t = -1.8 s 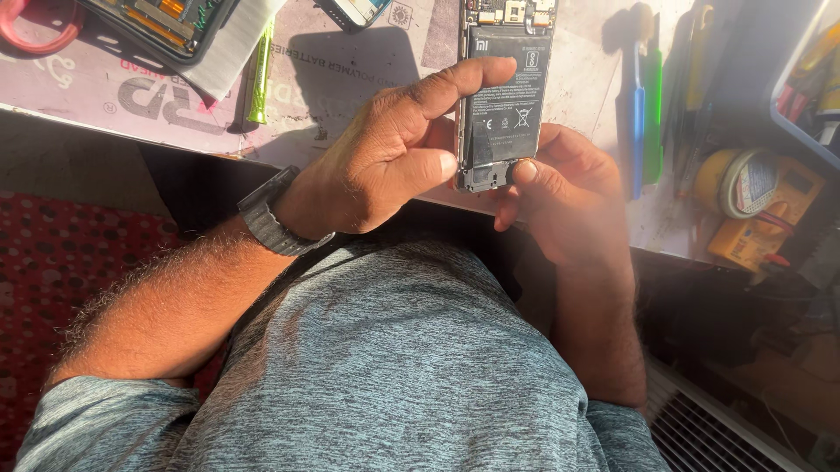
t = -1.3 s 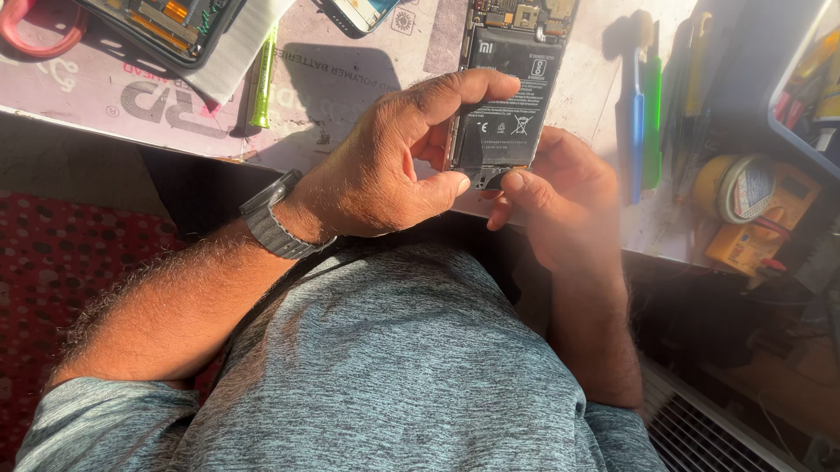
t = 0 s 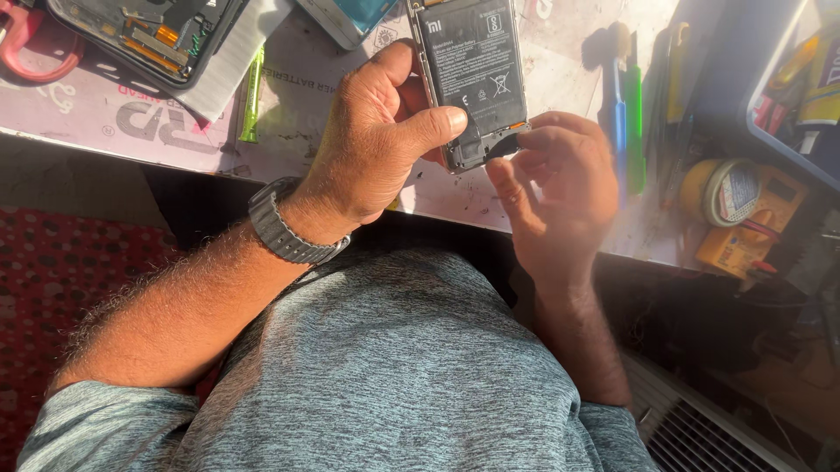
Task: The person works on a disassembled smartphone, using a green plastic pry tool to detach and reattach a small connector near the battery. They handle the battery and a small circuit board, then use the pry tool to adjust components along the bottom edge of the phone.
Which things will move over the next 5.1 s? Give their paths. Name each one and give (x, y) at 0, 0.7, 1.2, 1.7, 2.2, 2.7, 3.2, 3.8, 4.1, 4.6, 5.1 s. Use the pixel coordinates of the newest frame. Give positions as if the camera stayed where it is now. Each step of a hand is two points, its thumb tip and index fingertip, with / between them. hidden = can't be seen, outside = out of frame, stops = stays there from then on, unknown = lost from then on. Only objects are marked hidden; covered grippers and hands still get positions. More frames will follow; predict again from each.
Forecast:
opened Mi smartphone with exposed battery: (467, 55) (462, 52) (467, 62) (465, 49) (469, 56) (470, 58) (466, 63) (481, 65) (474, 61) (466, 74) (471, 77)
black speaker module with protruding flap: (483, 148) (450, 146) (465, 147) (461, 143) (457, 154) (458, 155) (487, 168) (509, 159) (503, 165) (500, 166) (508, 169)
left hand: (456, 114)/(455, 85) (440, 42)/(493, 41) (430, 19)/(491, 45) (429, 29)/(490, 58) (441, 50)/(495, 67) (445, 58)/(493, 70) (471, 108)/(507, 65) (486, 155)/(491, 118) (479, 161)/(486, 109) (474, 169)/(485, 116) (468, 185)/(471, 88)
right hand: (488, 162)/(532, 135) (463, 160)/(478, 141) (494, 157)/(501, 137) (478, 157)/(488, 151) (469, 164)/(469, 145) (447, 180)/(468, 145) (469, 181)/(498, 171) (472, 176)/(488, 178) (474, 191)/(495, 174) (490, 182)/(514, 132) (507, 182)/(522, 134)

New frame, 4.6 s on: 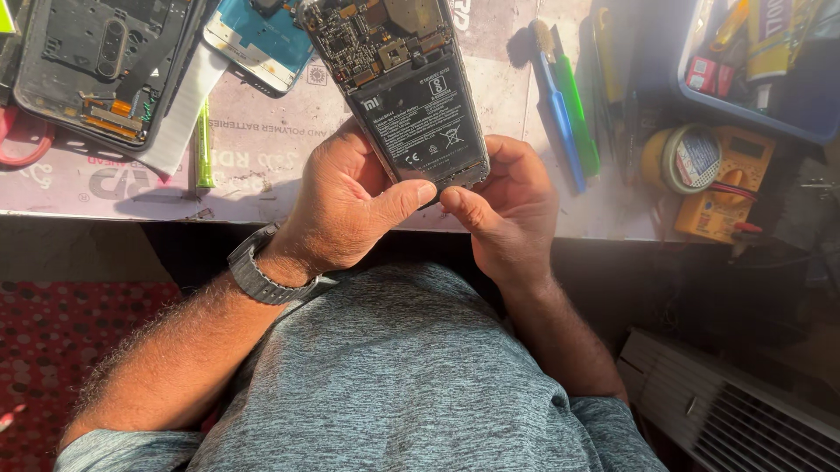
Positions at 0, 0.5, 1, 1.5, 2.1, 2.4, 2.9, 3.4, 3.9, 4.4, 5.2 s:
opened Mi smartphone with exposed battery: (404, 98) (403, 100) (408, 101) (419, 100) (428, 97) (453, 83) (451, 80) (444, 89) (444, 90) (423, 91) (420, 87)
black speaker module with protruding flap: (455, 178) (464, 180) (460, 181) (454, 182) (450, 181) (456, 181) (450, 177) (443, 179) (442, 184) (437, 170) (427, 167)
left hand: (429, 186)/(429, 135) (426, 202)/(412, 110) (423, 198)/(409, 98) (428, 197)/(408, 106) (429, 196)/(416, 116) (398, 172)/(429, 135) (428, 186)/(431, 141) (423, 192)/(419, 136) (421, 194)/(414, 149) (409, 166)/(418, 136) (401, 144)/(412, 138)
right hand: (448, 195)/(467, 143) (463, 193)/(474, 143) (463, 190)/(458, 155) (457, 188)/(455, 158) (456, 186)/(457, 167) (474, 172)/(467, 160) (469, 171)/(468, 152) (454, 177)/(455, 152) (452, 179)/(453, 157) (438, 195)/(455, 145) (430, 189)/(444, 149)

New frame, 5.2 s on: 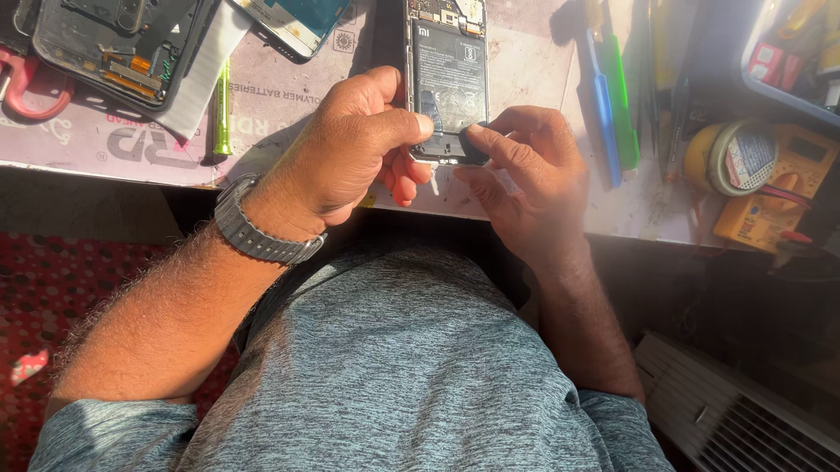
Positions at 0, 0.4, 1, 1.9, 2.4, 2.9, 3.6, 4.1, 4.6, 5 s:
black speaker module with protruding flap: (451, 146) (453, 142) (541, 91) (476, 135) (472, 146) (474, 139) (448, 130) (461, 133) (477, 149) (478, 135)
left hand: (426, 118)/(437, 113) (423, 103)/(420, 130) (413, 119)/(400, 100) (446, 112)/(439, 126) (434, 120)/(429, 130) (441, 123)/(435, 129) (405, 119)/(397, 112) (432, 129)/(434, 107) (435, 124)/(440, 109) (438, 126)/(438, 120)
right hand: (452, 169)/(471, 127) (476, 148)/(480, 137) (570, 109)/(560, 102) (514, 140)/(491, 132) (509, 165)/(479, 128) (500, 160)/(490, 132) (488, 158)/(482, 137) (487, 169)/(492, 133) (484, 190)/(499, 125) (480, 158)/(505, 115)

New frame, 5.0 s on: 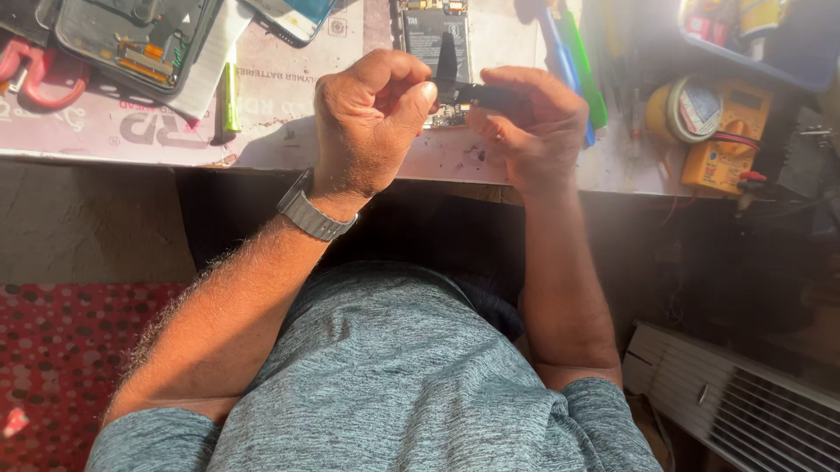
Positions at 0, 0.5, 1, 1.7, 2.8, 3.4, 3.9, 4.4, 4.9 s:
black speaker module with protruding flap: (466, 94) (456, 100) (450, 118) (557, 81) (604, 69) (616, 68) (621, 67) (617, 82) (602, 55)
left hand: (429, 88)/(428, 83) (403, 78)/(406, 71) (378, 84)/(367, 75) (378, 81)/(369, 76) (366, 94)/(355, 85) (373, 84)/(366, 72) (371, 87)/(365, 78) (373, 93)/(362, 76) (373, 75)/(362, 64)
right hand: (470, 117)/(488, 76) (458, 113)/(475, 80) (458, 139)/(465, 99) (538, 100)/(546, 63) (597, 96)/(583, 65) (601, 97)/(582, 75) (606, 99)/(586, 79) (607, 112)/(593, 95) (593, 91)/(578, 76)

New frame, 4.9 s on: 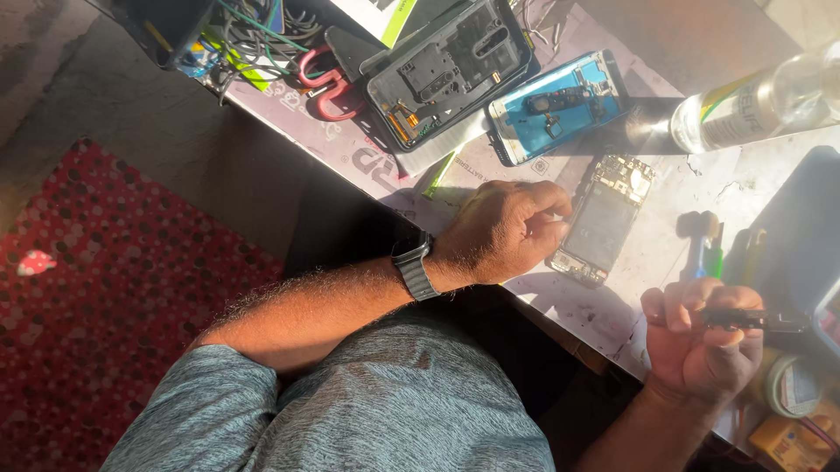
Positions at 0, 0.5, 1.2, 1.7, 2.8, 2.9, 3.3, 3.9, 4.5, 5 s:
black speaker module with protruding flap: (751, 320) (762, 328) (764, 338) (768, 339) (422, 124) (416, 120) stops
black oblong speaker module: (558, 100) (558, 100) (558, 100) (558, 100) (558, 100) (558, 100) (558, 100) (558, 100) (583, 120) (628, 165)
left hand: (564, 228)/(561, 215) (572, 243)/(569, 229) (571, 243)/(567, 232) (573, 242)/(570, 229) (572, 250)/(576, 240) (571, 250)/(573, 243) (577, 256)/(574, 248) (583, 269)/(574, 252) (581, 265)/(566, 256) (565, 256)/(570, 242)
right hand: (732, 344)/(723, 324) (735, 343)/(726, 321) (734, 352)/(723, 329) (738, 351)/(725, 329) (469, 137)/(472, 113) (463, 134)/(462, 112) (454, 127)/(447, 97) (617, 125)/(618, 114) (582, 123)/(583, 104) (636, 188)/(643, 181)

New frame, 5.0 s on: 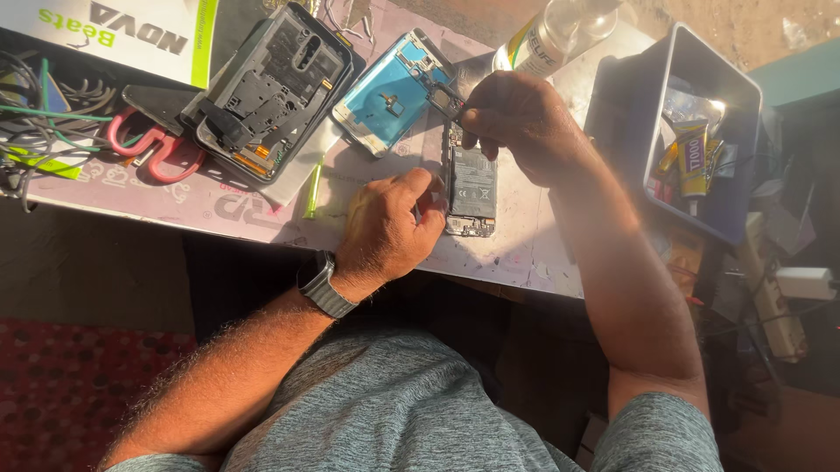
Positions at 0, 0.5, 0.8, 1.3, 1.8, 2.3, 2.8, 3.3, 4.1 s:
black oblong speaker module: (445, 101) (480, 186) (471, 196) (477, 200) (527, 182) (533, 207) (529, 214) (466, 226) (461, 225)
left hand: (434, 203)/(433, 189) (432, 186)/(430, 172) (447, 182)/(448, 184) (447, 175)/(451, 187) (431, 174)/(429, 170) (432, 189)/(427, 181) (434, 192)/(428, 185) (434, 199)/(430, 189) (439, 203)/(436, 192)
right hand: (464, 120)/(468, 113) (487, 195)/(487, 193) (486, 199)/(476, 204) (501, 199)/(481, 205) (555, 194)/(540, 195) (545, 236)/(526, 216) (518, 238)/(515, 214) (480, 246)/(479, 216) (470, 242)/(471, 217)

